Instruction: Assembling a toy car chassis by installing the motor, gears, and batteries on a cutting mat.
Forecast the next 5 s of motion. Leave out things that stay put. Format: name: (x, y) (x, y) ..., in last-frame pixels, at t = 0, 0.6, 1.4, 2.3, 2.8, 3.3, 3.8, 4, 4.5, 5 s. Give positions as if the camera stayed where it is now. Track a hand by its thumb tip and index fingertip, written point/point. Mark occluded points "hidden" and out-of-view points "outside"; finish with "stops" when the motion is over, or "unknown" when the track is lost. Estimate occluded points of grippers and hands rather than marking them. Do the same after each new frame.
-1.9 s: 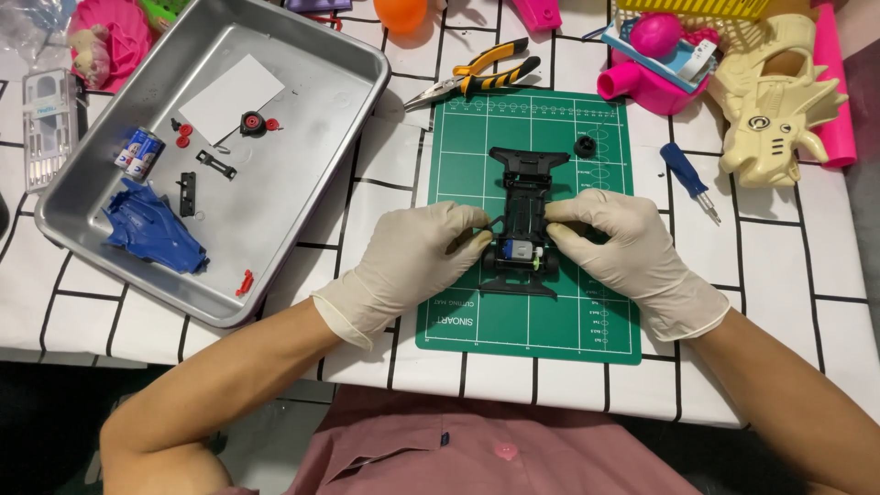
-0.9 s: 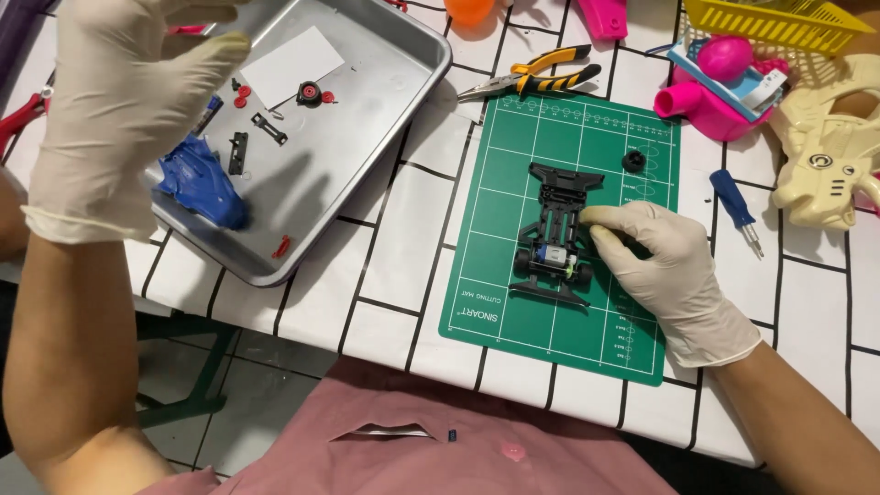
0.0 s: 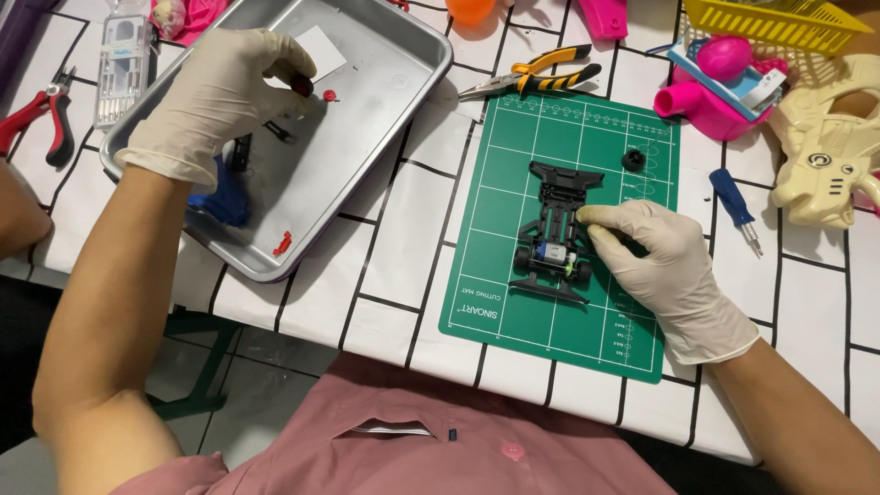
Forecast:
black toy wheel: (301, 85) (315, 102) (328, 109) (313, 104) (270, 78) (296, 95) (333, 119) (332, 125) (328, 130) (313, 130)
small red roller: (301, 87) (315, 99) (328, 111) (343, 126) stops
left hand: (298, 110)/(310, 73) (320, 126)/(332, 88) (337, 128)/(346, 102) (302, 113)/(326, 95) (257, 89)/(285, 65) (281, 103)/(308, 83) (319, 124)/(334, 114) (316, 122)/(334, 115) (317, 133)/(322, 122) (299, 116)/(321, 125)

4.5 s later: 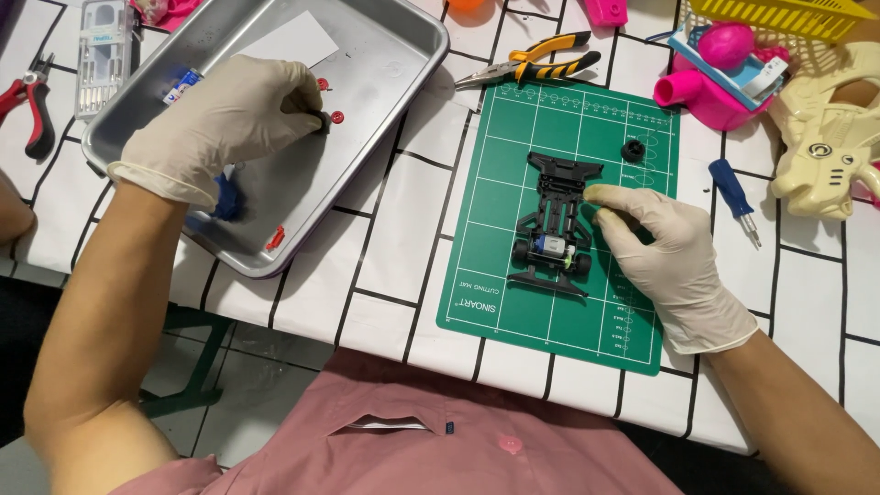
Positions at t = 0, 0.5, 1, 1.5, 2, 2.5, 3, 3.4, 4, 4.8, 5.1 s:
left hand: (310, 123)/(314, 112) (290, 106)/(314, 115) (244, 100)/(256, 87) (261, 104)/(284, 108) (530, 145)/(549, 135) (583, 160)/(588, 143) (573, 164)/(576, 150) (575, 165)/(574, 149) (535, 160)/(551, 128) (534, 213)/(540, 158) (535, 213)/(539, 163)
right hand: (601, 212)/(590, 195) (599, 212)/(588, 194) (597, 213)/(585, 198) (595, 213)/(585, 198) (600, 209)/(592, 194) (584, 197)/(603, 172) (569, 163)/(579, 148) (569, 164)/(579, 154) (574, 164)/(574, 160) (566, 170)/(556, 171) (564, 171)/(554, 172)

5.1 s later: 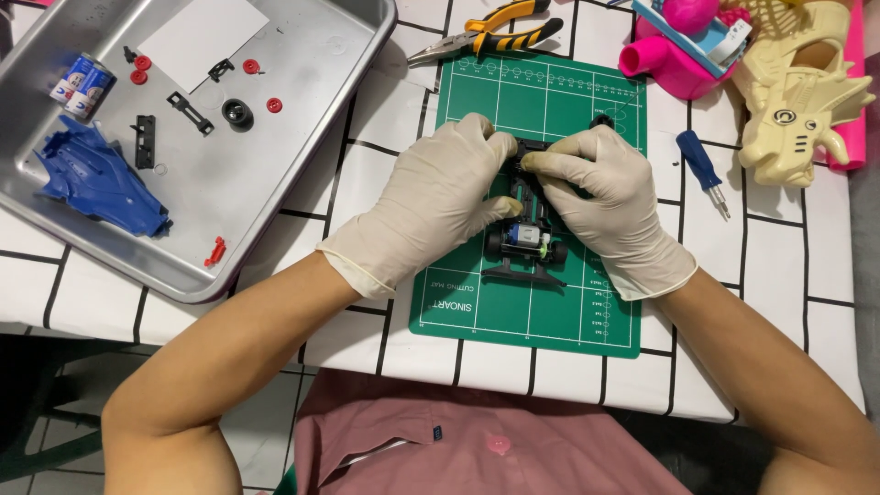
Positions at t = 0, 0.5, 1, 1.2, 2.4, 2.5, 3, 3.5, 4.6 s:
left hand: (510, 206)/(510, 151) (508, 204)/(509, 154) (506, 204)/(512, 154) (508, 205)/(511, 154) (506, 208)/(510, 170) (506, 208)/(512, 172) (507, 209)/(516, 173) (507, 209)/(516, 174) (510, 211)/(526, 170)
right hand: (539, 158)/(528, 160) (541, 155)/(526, 161) (542, 155)/(527, 162) (543, 153)/(529, 160) (541, 160)/(532, 157) (540, 163)/(532, 157) (549, 162)/(534, 168) (557, 168)/(534, 169) (568, 165)/(535, 165)

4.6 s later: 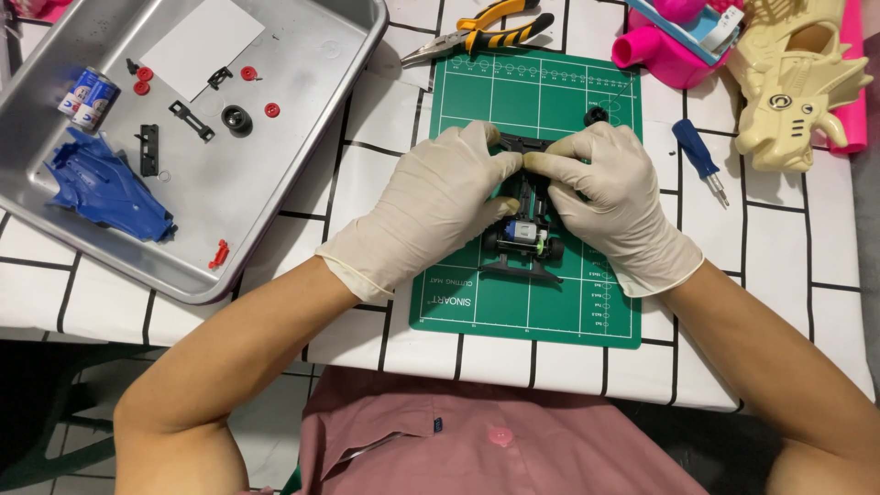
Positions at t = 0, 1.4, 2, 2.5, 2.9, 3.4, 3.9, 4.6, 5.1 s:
left hand: (505, 206)/(519, 166) (510, 206)/(517, 161) (522, 189)/(514, 159) (540, 171)/(542, 192) (530, 162)/(567, 191) (569, 194)/(604, 201) (590, 225)/(603, 251) unknown
right hand: (562, 159)/(529, 160) (568, 158)/(536, 158) (570, 152)/(535, 141) (548, 158)/(536, 131) (532, 126)/(611, 74) (581, 174)/(570, 147) (562, 171)/(546, 128) (623, 162)/(624, 148) (610, 164)/(619, 163)

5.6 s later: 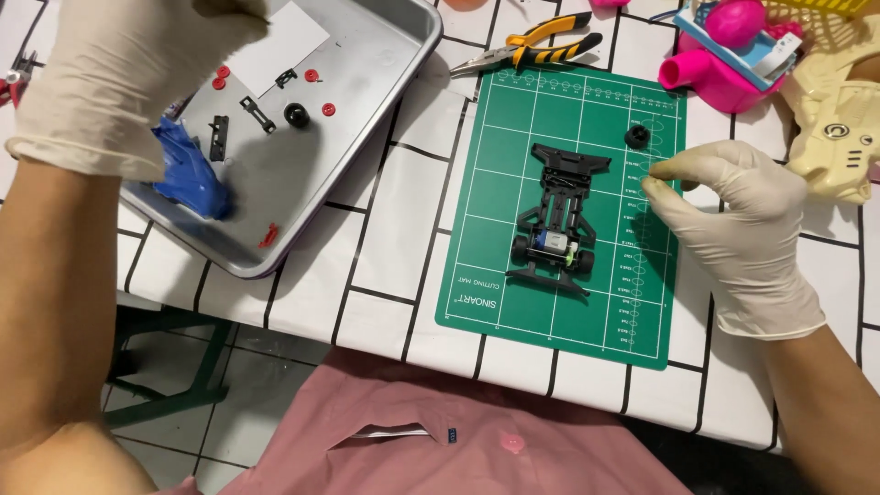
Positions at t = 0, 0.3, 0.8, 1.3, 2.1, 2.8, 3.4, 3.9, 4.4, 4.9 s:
tiny black plastic piece: (335, 113) (427, 148) (610, 217) (607, 219) (605, 226) (565, 164) hidden hidden hidden hidden
right hand: (651, 172)/(658, 171) (649, 188)/(656, 162) (610, 222)/(633, 197) (610, 228)/(641, 192) (610, 226)/(643, 184) (584, 168)/(583, 128) (582, 165)/(575, 138) (578, 167)/(572, 138) stops

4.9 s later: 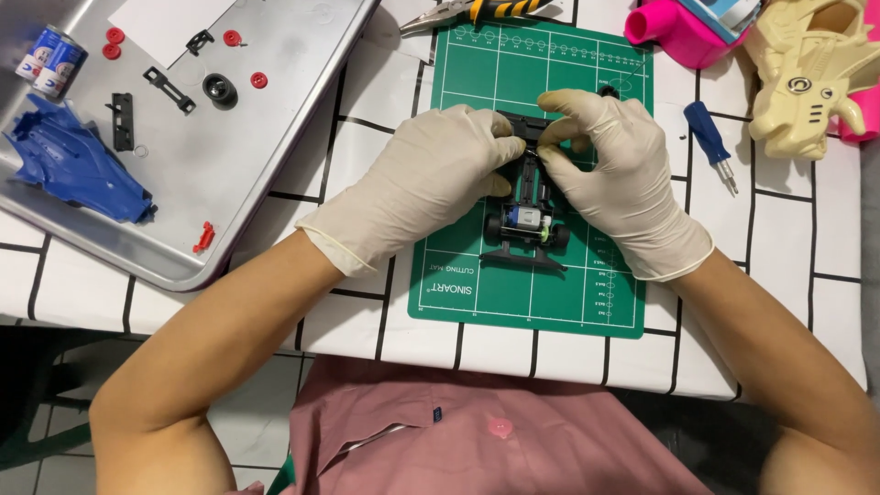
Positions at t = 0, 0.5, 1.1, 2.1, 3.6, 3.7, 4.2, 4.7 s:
left hand: (501, 188)/(513, 148) (501, 196)/(513, 161) (507, 193)/(523, 148) (509, 189)/(518, 150) (513, 181)/(510, 150) (515, 181)/(511, 149) (515, 182)/(516, 149) (528, 138)/(546, 103)
right hand: (555, 142)/(548, 105) (549, 145)/(565, 113) (561, 136)/(555, 118) (548, 147)/(558, 123) (553, 160)/(550, 120) (556, 158)/(551, 119) (572, 146)/(567, 113) (577, 152)/(583, 80)

